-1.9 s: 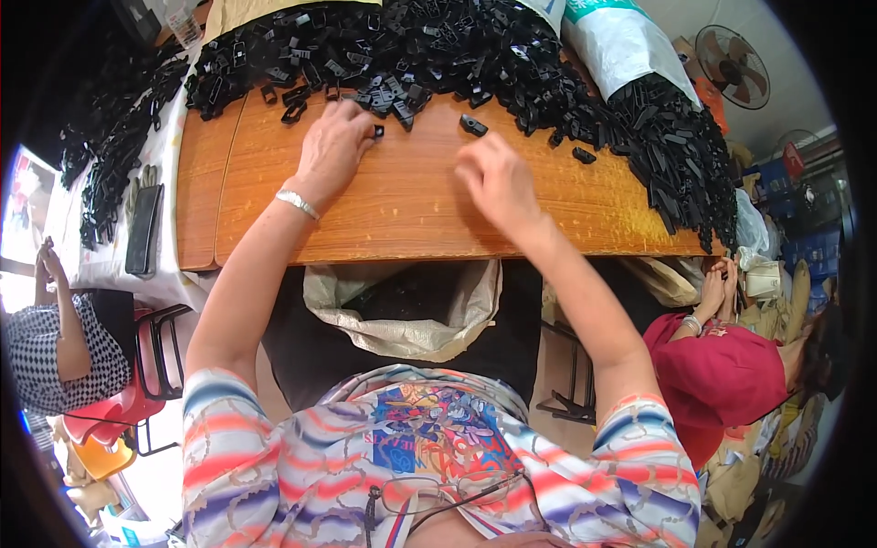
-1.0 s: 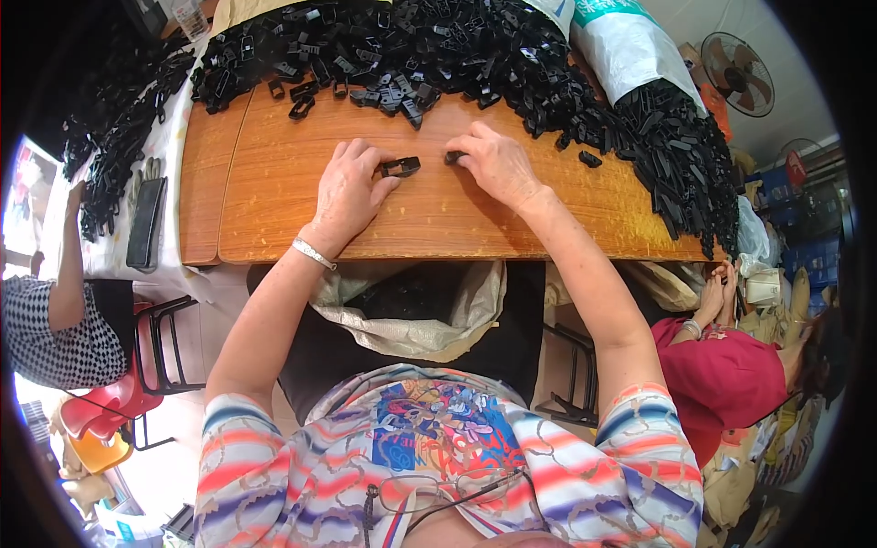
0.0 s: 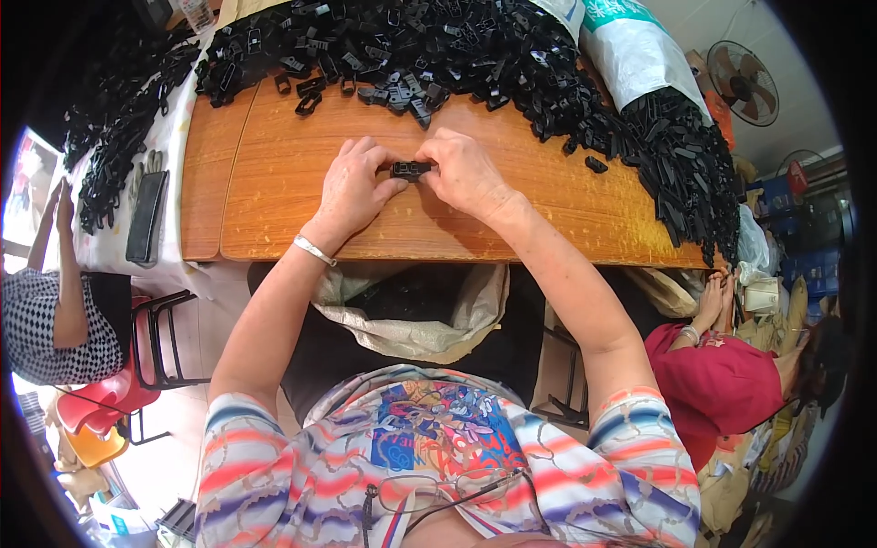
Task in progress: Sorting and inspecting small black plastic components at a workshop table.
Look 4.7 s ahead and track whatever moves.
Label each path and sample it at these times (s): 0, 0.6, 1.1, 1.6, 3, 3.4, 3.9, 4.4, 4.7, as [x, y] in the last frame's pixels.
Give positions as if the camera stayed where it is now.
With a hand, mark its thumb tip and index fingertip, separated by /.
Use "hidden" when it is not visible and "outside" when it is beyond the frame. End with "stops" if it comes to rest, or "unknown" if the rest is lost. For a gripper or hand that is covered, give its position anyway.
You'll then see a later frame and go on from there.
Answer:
black plastic buckle frame: [408, 170] [411, 220] hidden hidden hidden hidden hidden hidden hidden
black plastic buckle frame: hidden hidden [420, 114] [407, 180] [417, 200] hidden hidden hidden hidden
black plastic clip insert: [596, 164] [596, 164] [596, 164] [523, 175] [425, 200] hidden hidden hidden hidden
left hand: [399, 178]/[392, 161] [402, 186]/[393, 185] [411, 112]/[421, 106] [404, 171]/[402, 153] [400, 188]/[394, 179] [394, 117]/[395, 93] [381, 112]/[387, 103] [380, 105]/[390, 95] [394, 138]/[395, 127]
right hand: [427, 169]/[423, 157] [416, 231]/[425, 211] [546, 198]/[550, 187] [520, 183]/[530, 172] [418, 215]/[427, 198] [422, 276]/[423, 255] [498, 105]/[490, 99] [458, 144]/[473, 137] [457, 149]/[467, 147]

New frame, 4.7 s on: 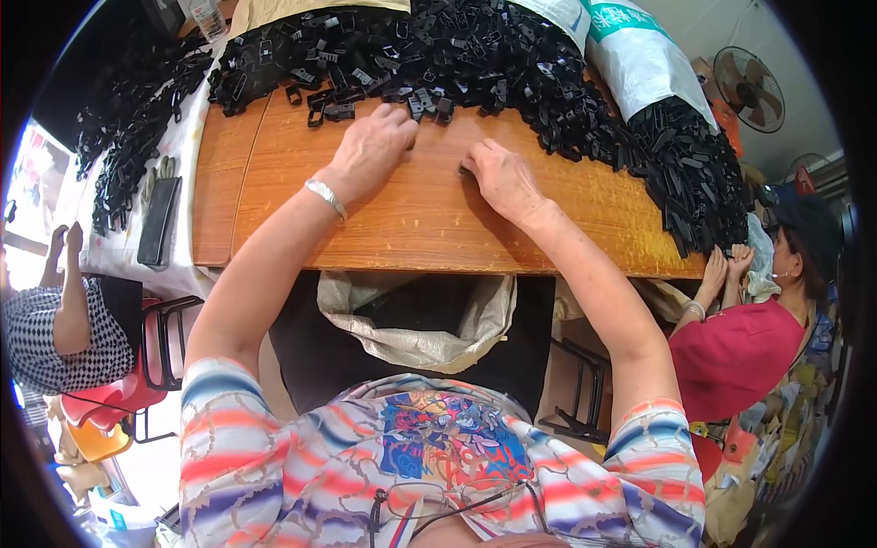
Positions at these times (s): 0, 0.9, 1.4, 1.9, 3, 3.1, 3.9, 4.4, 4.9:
black plastic buckle frame: hidden [412, 174] [416, 175] [421, 239] stops
black plastic buckle frame: hidden hidden hidden [438, 107] [430, 131] [427, 146] [432, 175] [423, 180] [443, 192]
left hand: [403, 150]/[405, 139] [410, 185]/[406, 164] [412, 169]/[397, 169] [441, 130]/[432, 110] [423, 140]/[417, 129] [421, 158]/[413, 144] [423, 190]/[416, 175] [415, 194]/[410, 174] [423, 188]/[406, 186]
right hand: [466, 161]/[476, 160] [429, 179]/[425, 165] [424, 179]/[424, 166] [431, 212]/[438, 193] [448, 148]/[452, 138] [448, 147]/[449, 142] [477, 170]/[490, 158] [434, 186]/[436, 169] [434, 209]/[445, 190]

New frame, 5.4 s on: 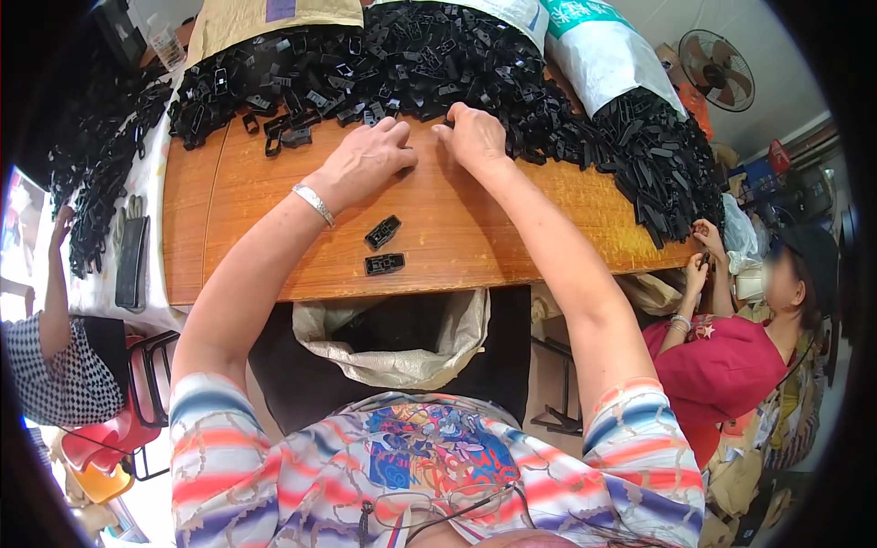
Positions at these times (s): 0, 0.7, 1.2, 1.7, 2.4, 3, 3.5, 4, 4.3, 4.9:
black plastic buckle frame: [407, 164] [387, 176] [385, 180] [398, 188] [399, 232] stops
black plastic buckle frame: hidden hidden hidden hidden [383, 148] [399, 156] [379, 166] [385, 163] [386, 167] [385, 189]
left hand: [395, 164]/[411, 159] [383, 191]/[373, 170] [378, 191]/[370, 177] [382, 186]/[368, 184] [372, 142]/[374, 137] [392, 164]/[400, 145] [373, 167]/[369, 142] [374, 178]/[367, 163] [376, 172]/[368, 165] [380, 177]/[365, 177]
right hand: [441, 128]/[452, 118] [422, 169]/[417, 154] [404, 180]/[394, 167] [401, 200]/[402, 183] [455, 126]/[465, 110] [415, 158]/[411, 151] [398, 166]/[400, 150] [391, 171]/[390, 155] [392, 173]/[392, 157] [387, 198]/[395, 180]

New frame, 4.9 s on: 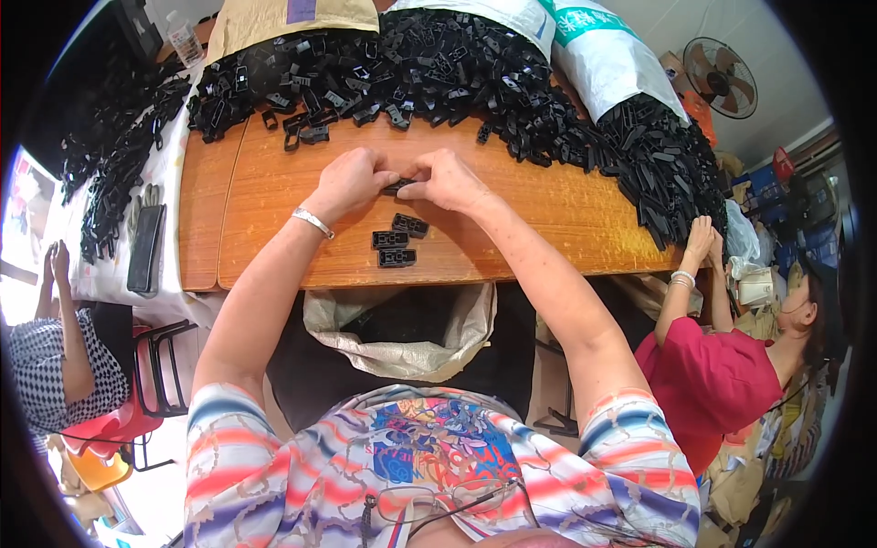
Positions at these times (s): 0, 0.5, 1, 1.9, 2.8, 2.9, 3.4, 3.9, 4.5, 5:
black plastic buckle frame: hidden hidden [402, 124] [397, 162] [398, 161] [404, 161] [406, 189] stops
black plastic buckle frame: hidden hidden hidden [369, 126] [369, 126] [369, 126] [372, 128] [410, 156] stops
left hand: [393, 176]/[379, 176] [388, 155]/[386, 145] [388, 135]/[389, 120] [389, 174]/[385, 156] [397, 156]/[382, 160] [398, 160]/[385, 161] [367, 136]/[360, 118] [402, 163]/[397, 148] [396, 168]/[393, 152] [400, 168]/[396, 155]
right hand: [399, 196]/[408, 179] [426, 171]/[432, 163] [443, 124]/[442, 115] [459, 172]/[448, 164] [408, 170]/[407, 155] [407, 172]/[409, 157] [458, 130]/[451, 124] [436, 145]/[445, 140] [449, 167]/[452, 154] [423, 167]/[420, 153]

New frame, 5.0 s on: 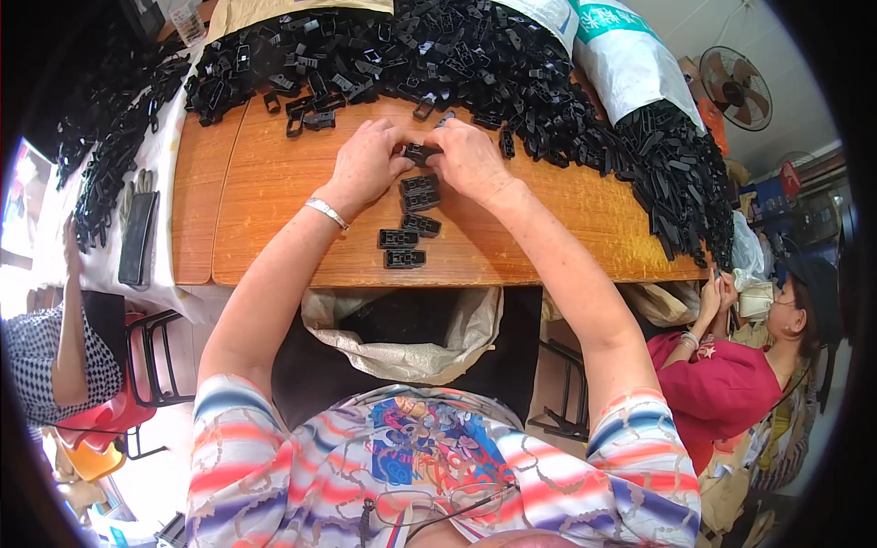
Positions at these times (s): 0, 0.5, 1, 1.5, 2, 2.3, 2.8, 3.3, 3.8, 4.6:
black plastic buckle frame: [399, 238] [399, 238] [399, 238] [399, 238] [399, 238] [399, 238] [399, 238] [393, 283] hidden hidden
black plastic buckle frame: [421, 225] [421, 225] [421, 225] [421, 225] [421, 225] [421, 225] [421, 225] [426, 272] hidden hidden
black plastic buckle frame: [421, 200] [421, 200] [421, 200] [421, 200] [421, 200] [421, 200] [421, 200] [425, 278] hidden hidden
black plastic buckle frame: [419, 185] [419, 185] [419, 185] [419, 185] [419, 185] [419, 185] [419, 185] [421, 252] hidden hidden
black plastic buckle frame: [421, 152] [420, 177] [418, 181] [418, 181] [418, 181] [418, 181] [418, 181] [416, 209] hidden hidden
black plastic buckle frame: hidden hidden [426, 116] [426, 139] [416, 132] [422, 137] [427, 142] [413, 196] hidden hidden
left hand: [407, 159]/[403, 145] [414, 162]/[405, 158] [428, 111]/[412, 106] [418, 146]/[409, 133] [412, 148]/[405, 128] [411, 150]/[403, 132] [415, 138]/[403, 136] [400, 189]/[403, 183] [398, 332]/[395, 307] [400, 410]/[395, 411]
right hand: [432, 159]/[429, 144] [435, 171]/[436, 158] [445, 122]/[445, 118] [451, 144]/[457, 125] [415, 142]/[423, 122] [426, 146]/[427, 128] [424, 152]/[429, 135] [422, 179]/[416, 175] [439, 290]/[435, 286] [371, 308]/[371, 301]

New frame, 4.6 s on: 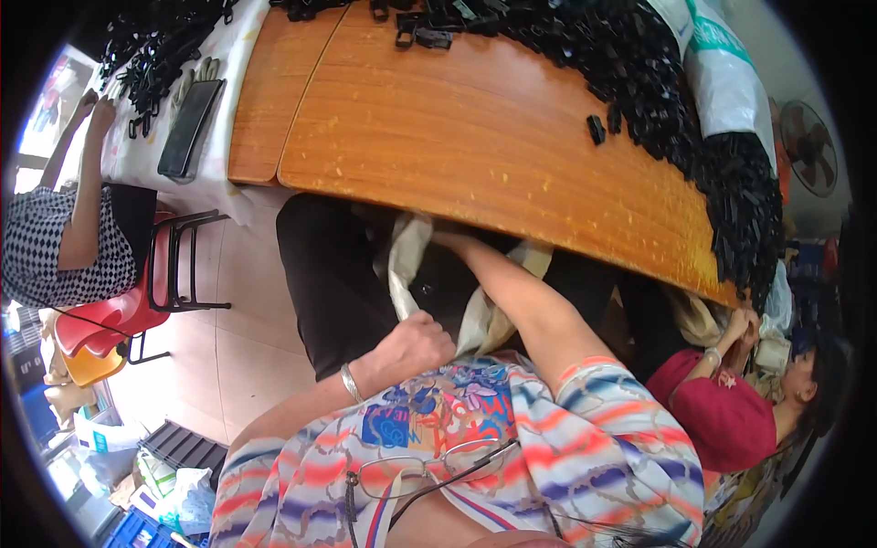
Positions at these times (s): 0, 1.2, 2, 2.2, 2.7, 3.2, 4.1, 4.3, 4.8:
heap of black plastic frames: [397, 14] outside [405, 12] [408, 16] [415, 27] [412, 24] [395, 43] [395, 40] [376, 34]
left hand: [436, 357]/[432, 357] outside [426, 5]/outside [467, 24]/outside outside [393, 3]/outside outside outside outside
right hand: [413, 246]/[413, 238] [571, 202]/[571, 193] [561, 190]/[560, 182] [558, 187]/[557, 179] [556, 186]/[555, 179] [554, 188]/[554, 182] [547, 191]/[547, 184] stops

